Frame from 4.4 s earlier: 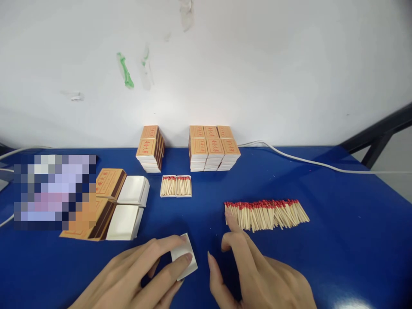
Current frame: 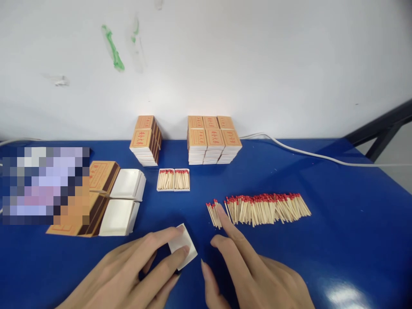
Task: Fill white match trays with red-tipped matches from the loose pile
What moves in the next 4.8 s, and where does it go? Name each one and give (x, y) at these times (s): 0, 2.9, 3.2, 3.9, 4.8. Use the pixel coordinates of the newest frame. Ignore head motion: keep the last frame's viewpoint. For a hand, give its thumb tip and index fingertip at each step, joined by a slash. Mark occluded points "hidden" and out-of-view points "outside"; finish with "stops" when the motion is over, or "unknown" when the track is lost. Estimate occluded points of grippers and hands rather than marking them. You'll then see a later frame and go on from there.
right hand: (201, 255)/(204, 227) (199, 256)/(207, 229) (193, 255)/(206, 229) (220, 254)/(221, 252) (220, 253)/(222, 253)

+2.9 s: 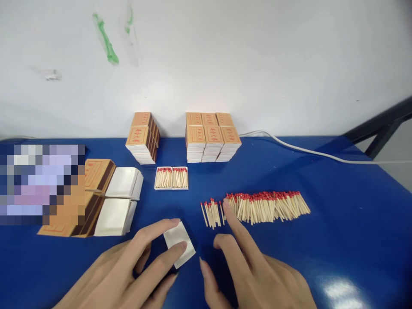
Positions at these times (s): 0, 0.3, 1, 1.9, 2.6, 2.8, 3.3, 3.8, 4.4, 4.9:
right hand: (198, 256)/(206, 228) (192, 255)/(205, 228) (218, 253)/(220, 251) (219, 252)/(221, 253) (220, 249)/(223, 246) (219, 251)/(222, 248) (219, 251)/(221, 248) (221, 251)/(223, 252) (216, 252)/(219, 253) (218, 250)/(226, 254)

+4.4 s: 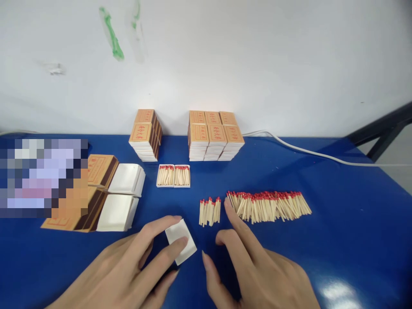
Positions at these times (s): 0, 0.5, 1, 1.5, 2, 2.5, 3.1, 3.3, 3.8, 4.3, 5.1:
right hand: (217, 249)/(220, 250) (220, 247)/(227, 252) (219, 252)/(223, 257) (212, 247)/(224, 249) (213, 248)/(222, 248) (216, 245)/(227, 249) (219, 248)/(225, 257) (218, 252)/(223, 257) (219, 254)/(223, 258) (220, 252)/(223, 251) (223, 246)/(232, 255)

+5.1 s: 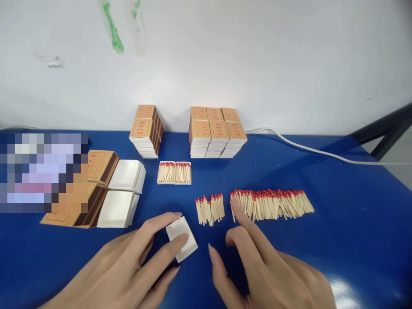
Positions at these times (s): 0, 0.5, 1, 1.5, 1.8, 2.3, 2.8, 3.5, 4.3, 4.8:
left hand: (158, 265)/(187, 240) (157, 266)/(186, 240) (160, 265)/(187, 239) (165, 266)/(187, 238) (163, 266)/(187, 239) (164, 265)/(187, 239) (165, 266)/(187, 240) (161, 267)/(187, 242) (162, 264)/(188, 240) (173, 275)/(189, 240)
right hand: (224, 243)/(234, 253) (224, 240)/(235, 247) (223, 244)/(231, 251) (220, 244)/(226, 247) (222, 246)/(228, 250) (223, 239)/(233, 246) (223, 238)/(232, 243) (223, 241)/(233, 247) (221, 251)/(224, 244) (220, 251)/(220, 235)

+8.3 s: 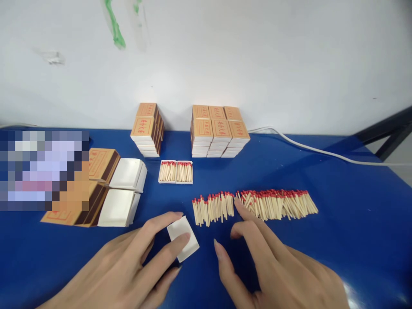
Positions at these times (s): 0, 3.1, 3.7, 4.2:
left hand: (162, 264)/(188, 239) (156, 266)/(181, 247) (154, 263)/(178, 246) (151, 265)/(176, 253)
right hand: (226, 239)/(234, 235) (227, 241)/(232, 231) (235, 236)/(238, 228) (229, 242)/(230, 231)

